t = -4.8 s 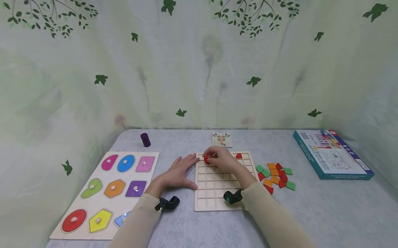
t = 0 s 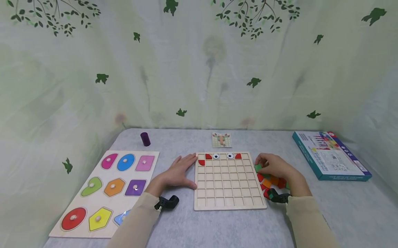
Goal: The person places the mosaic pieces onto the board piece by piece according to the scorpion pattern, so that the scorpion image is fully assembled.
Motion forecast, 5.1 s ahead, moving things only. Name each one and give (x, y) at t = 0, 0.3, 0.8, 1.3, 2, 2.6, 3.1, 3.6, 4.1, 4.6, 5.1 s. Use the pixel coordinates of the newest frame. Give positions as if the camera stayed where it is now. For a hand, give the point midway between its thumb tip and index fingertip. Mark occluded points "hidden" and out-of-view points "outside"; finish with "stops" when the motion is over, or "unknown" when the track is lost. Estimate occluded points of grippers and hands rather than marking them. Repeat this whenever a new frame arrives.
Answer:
green square mosaic piece: (257, 168) (257, 166) (251, 165) (241, 162) (222, 162) (211, 161) stops
right hand: (250, 168) (249, 166) (244, 162) (235, 161) (216, 162) (205, 161) (205, 162) (204, 161) (205, 161) (213, 163) (230, 162)

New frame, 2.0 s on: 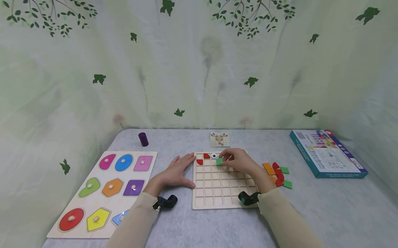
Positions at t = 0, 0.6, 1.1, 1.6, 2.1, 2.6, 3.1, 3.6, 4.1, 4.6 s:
green square mosaic piece: (220, 161) (209, 160) stops
right hand: (214, 161) (203, 160) (203, 161) (203, 161) (203, 161) (211, 163) (228, 161) (247, 154) (262, 156) (267, 162)

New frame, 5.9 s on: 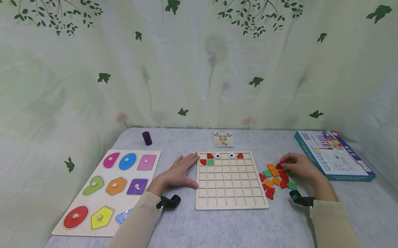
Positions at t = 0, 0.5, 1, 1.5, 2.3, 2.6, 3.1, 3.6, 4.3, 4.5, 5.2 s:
red quarter-circle mosaic piece: (279, 166) (274, 158) (265, 157) (256, 157) (231, 160) (225, 160) (219, 161) stops
right hand: (273, 164) (267, 156) (259, 154) (248, 154) (226, 159) (219, 159) (213, 160) (211, 161) (212, 161) (213, 162) (226, 159)

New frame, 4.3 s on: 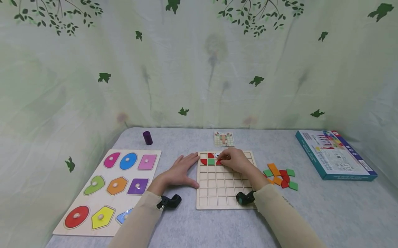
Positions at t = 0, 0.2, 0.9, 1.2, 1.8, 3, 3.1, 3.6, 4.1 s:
orange square mosaic piece: (272, 166) (272, 166) (272, 166) hidden hidden (271, 164) (271, 164) (269, 161) (264, 155)
right hand: (213, 161) (213, 161) (227, 159) (234, 158) (252, 160) (261, 165) (261, 165) (259, 162) (255, 156)

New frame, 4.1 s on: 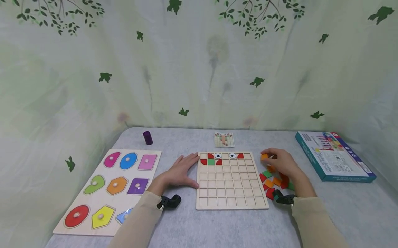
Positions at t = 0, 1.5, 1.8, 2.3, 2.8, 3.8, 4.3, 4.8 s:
orange square mosaic piece: (264, 156) (232, 162) (231, 160) (228, 161) stops
right hand: (255, 157) (226, 160) (223, 160) (223, 160) (223, 161) (223, 164) (230, 161) (247, 164)

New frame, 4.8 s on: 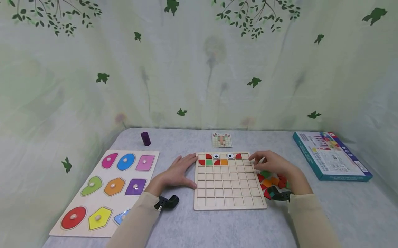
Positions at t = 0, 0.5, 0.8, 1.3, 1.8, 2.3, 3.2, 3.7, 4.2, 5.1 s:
red quarter-circle mosaic piece: (261, 177) (261, 177) (260, 177) (260, 175) (259, 171) (255, 164) (247, 158) (238, 158) (233, 160) (232, 162)
right hand: (245, 164) (252, 176) (252, 177) (254, 174) (251, 170) (247, 164) (238, 157) (232, 157) (227, 158) (225, 160)

